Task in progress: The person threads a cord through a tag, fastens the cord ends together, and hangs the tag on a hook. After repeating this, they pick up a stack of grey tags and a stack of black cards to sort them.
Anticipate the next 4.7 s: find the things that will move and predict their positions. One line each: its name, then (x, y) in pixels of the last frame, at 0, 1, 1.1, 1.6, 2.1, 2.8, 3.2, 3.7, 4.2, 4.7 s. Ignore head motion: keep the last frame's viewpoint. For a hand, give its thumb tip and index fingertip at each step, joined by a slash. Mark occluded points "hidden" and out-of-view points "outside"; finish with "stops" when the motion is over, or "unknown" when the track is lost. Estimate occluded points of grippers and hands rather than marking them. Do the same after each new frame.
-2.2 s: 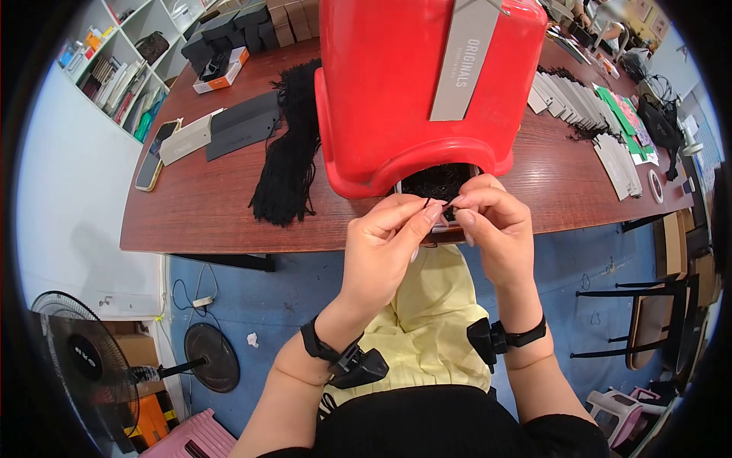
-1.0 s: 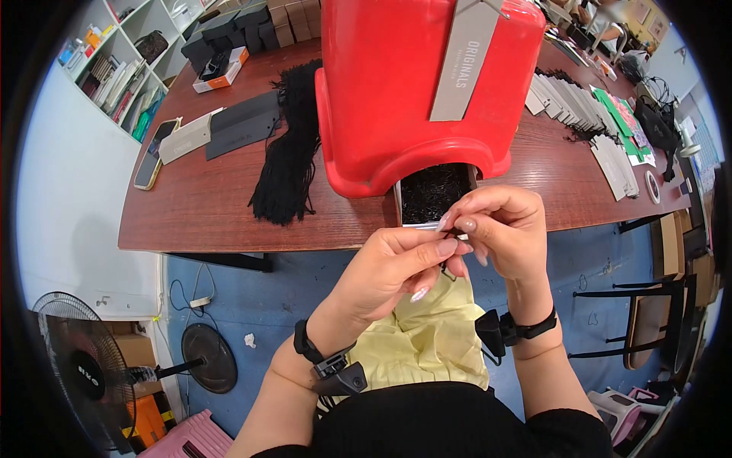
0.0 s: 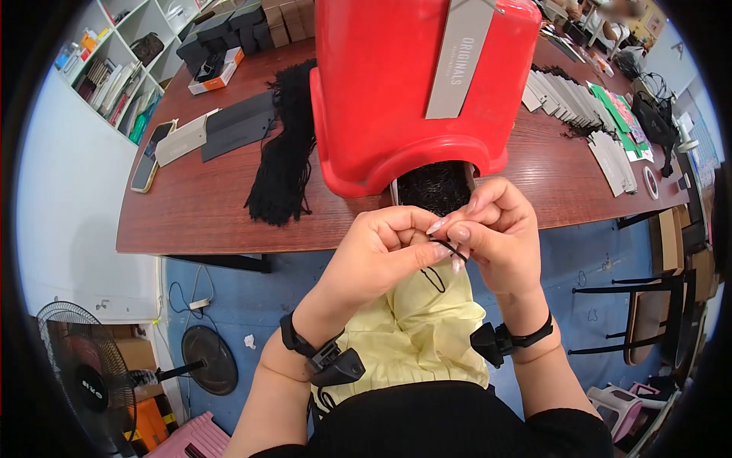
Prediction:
black cord: (444, 247) (441, 241) (441, 241) (455, 233) (448, 232) (443, 227) (451, 225) (466, 230) (480, 238) (493, 184)
left hand: (442, 247)/(449, 235) (429, 224)/(439, 215) (426, 224)/(440, 216) (437, 239)/(448, 224) (428, 233)/(433, 215) (428, 231)/(432, 212) (416, 221)/(413, 211) (434, 257)/(440, 248) (429, 282)/(437, 273) (479, 247)/(488, 235)
right hand: (461, 224)/(478, 213) (449, 228)/(454, 217) (451, 229)/(455, 218) (454, 226)/(444, 219) (452, 236)/(441, 221) (454, 229)/(448, 224) (474, 235)/(475, 234) (491, 219)/(496, 214) (529, 201)/(530, 200) (504, 243)/(481, 206)

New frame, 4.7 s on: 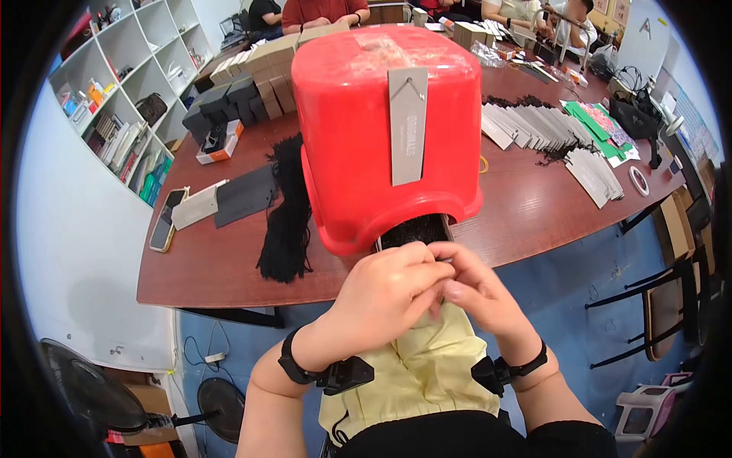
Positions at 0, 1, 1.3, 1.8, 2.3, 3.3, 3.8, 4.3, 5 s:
black cord: (445, 233) (429, 102) (433, 117) (454, 126) (452, 157) (475, 208) (484, 257) (465, 309) hidden
grey ORIGINALS tag: (408, 126) (418, 133) (414, 134) (411, 164) (421, 188) (424, 265) (408, 270) (452, 287) (595, 181)
left hand: (441, 284)/(447, 274) (415, 140)/(413, 134) (404, 155)/(401, 133) (406, 170)/(414, 146) (404, 205)/(404, 184) (409, 274)/(413, 260) (390, 284)/(392, 276) (444, 291)/(450, 280) (388, 305)/(395, 298)
right hand: (456, 279)/(437, 252) (452, 119)/(436, 140) (446, 135)/(431, 155) (453, 94)/(437, 103) (434, 102)/(431, 124) (468, 217)/(455, 198) (581, 281)/(583, 271) (474, 308)/(479, 297) (597, 195)/(607, 191)

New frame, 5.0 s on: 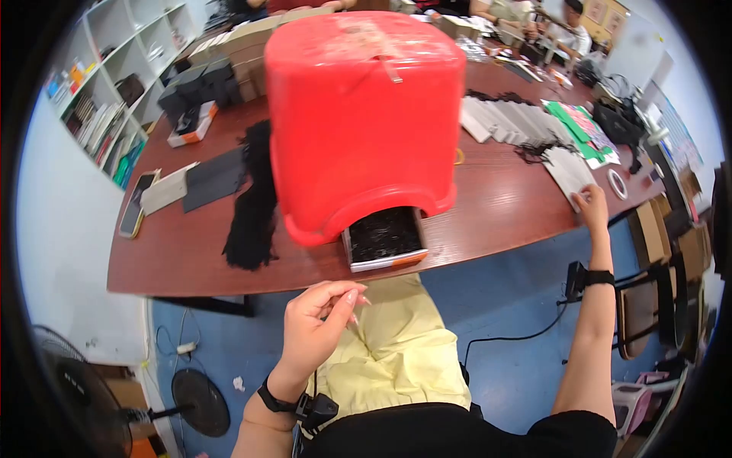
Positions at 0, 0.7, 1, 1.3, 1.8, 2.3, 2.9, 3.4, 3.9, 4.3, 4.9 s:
grey ORIGINALS tag: (574, 180) (565, 175) (556, 176) (558, 181) (558, 181) (558, 181) (558, 181) (558, 181) (558, 181) hidden hidden
stack of black cards: (214, 187) (214, 187) (219, 185) (225, 177) (185, 175) (390, 303) (397, 317) (412, 308) (421, 255) (408, 262) (450, 200)
stack of grey tags: (165, 192) (165, 192) (165, 192) (165, 192) (165, 192) (165, 192) (173, 188) (151, 207) (328, 265) (338, 249) (349, 237)
left hand: (354, 297)/(362, 289) (204, 227)/(203, 221) (200, 198)/(198, 175) (207, 195)/(205, 170) (177, 206)/(170, 192) (188, 232)/(184, 216) (164, 200)/(161, 183) (147, 206)/(138, 198) (335, 271)/(337, 236) (385, 260)/(353, 229) (361, 233)/(355, 194)
right hand: (575, 195)/(584, 191) (577, 186)/(593, 175) (564, 188)/(579, 171) (558, 191)/(572, 172) (557, 220)/(563, 202) (371, 313)/(353, 303) (375, 328)/(365, 325) (387, 326)/(389, 307) (390, 292)/(386, 257) (377, 311)/(381, 262) (422, 224)/(427, 213)

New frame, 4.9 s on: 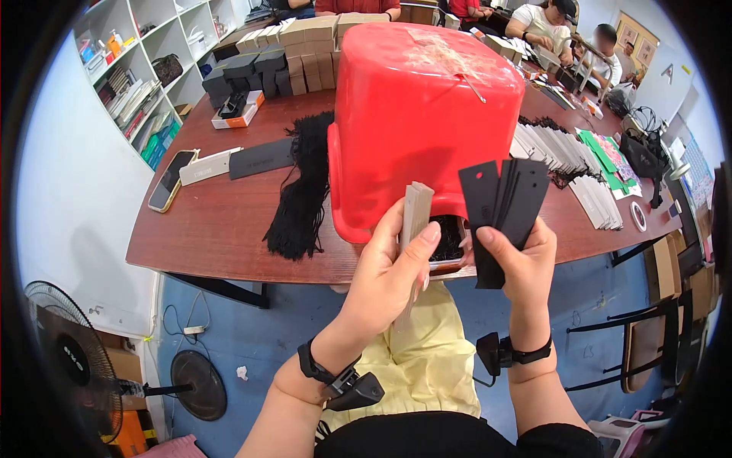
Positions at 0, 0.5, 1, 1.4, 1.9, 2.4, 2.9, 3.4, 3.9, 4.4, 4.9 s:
stack of black cards: (502, 212) (511, 170) (512, 151) (505, 147) (505, 149) (538, 175) (520, 172) (522, 169) (528, 167) (546, 150) (550, 168)
stack of grey tags: (413, 235) (401, 217) (382, 195) (416, 189) (410, 175) (454, 198) (441, 201) (473, 221) (419, 201) (431, 133) (438, 127)
left hand: (432, 231)/(423, 195) (440, 224)/(408, 167) (432, 202)/(392, 147) (455, 206)/(401, 161) (451, 194)/(399, 142) (470, 214)/(434, 161) (452, 220)/(422, 169) (456, 251)/(432, 203) (434, 211)/(417, 181) (441, 144)/(411, 108) (449, 138)/(417, 106)
right hand: (482, 229)/(485, 220) (490, 189)/(495, 173) (496, 161)/(500, 150) (484, 157)/(487, 150) (496, 138)/(491, 138) (496, 190)/(503, 176) (479, 197)/(483, 181) (485, 213)/(496, 194) (485, 193)/(495, 175) (515, 160)/(517, 154) (527, 177)/(527, 161)

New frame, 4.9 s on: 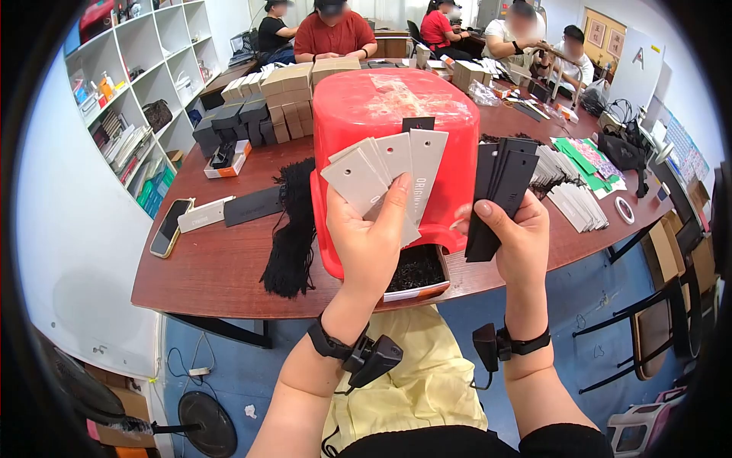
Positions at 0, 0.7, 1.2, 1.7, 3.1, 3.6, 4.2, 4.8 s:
stack of black cards: (501, 190) (459, 177) (453, 179) (456, 164) (478, 193) (445, 183) (449, 163) (472, 168)
stack of grey tags: (383, 177) (377, 161) (373, 160) (387, 180) (374, 158) (369, 157) (393, 170) (374, 157)
left hand: (404, 179)/(375, 155) (402, 165)/(375, 148) (396, 164)/(371, 144) (412, 186)/(393, 165) (407, 157)/(392, 148) (404, 158)/(389, 151) (410, 177)/(391, 153) (406, 159)/(383, 141)
right hand: (479, 202)/(480, 187) (445, 185)/(446, 169) (440, 185)/(439, 173) (433, 169)/(433, 157) (476, 196)/(494, 186) (454, 175)/(465, 169) (445, 157)/(454, 153) (480, 157)/(485, 159)

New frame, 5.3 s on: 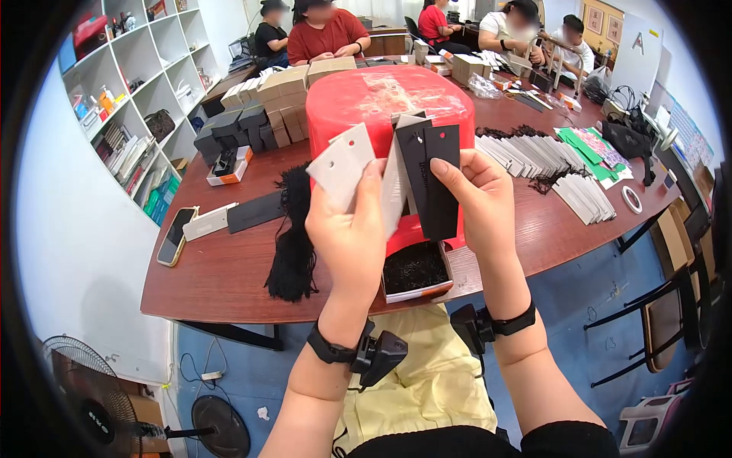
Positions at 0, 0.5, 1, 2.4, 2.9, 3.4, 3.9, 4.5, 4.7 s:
stack of black cards: (435, 175) (444, 173) (427, 179) (429, 192) (420, 189) (420, 189) hidden hidden hidden
stack of grey tags: (343, 167) (376, 162) (373, 165) (391, 153) (375, 190) (279, 321) (250, 329) (233, 216) (251, 218)
left hand: (371, 168)/(359, 158) (411, 162)/(388, 146) (399, 165)/(386, 154) (409, 155)/(393, 155) (393, 170)/(370, 192) (270, 300)/(276, 317) (235, 313)/(248, 309) (235, 231)/(233, 220) (241, 233)/(243, 217)
right hand: (437, 164)/(436, 158) (444, 157)/(442, 155) (431, 160)/(430, 165) (445, 175)/(450, 183) (510, 207)/(508, 206) (511, 225)/(513, 244) stops

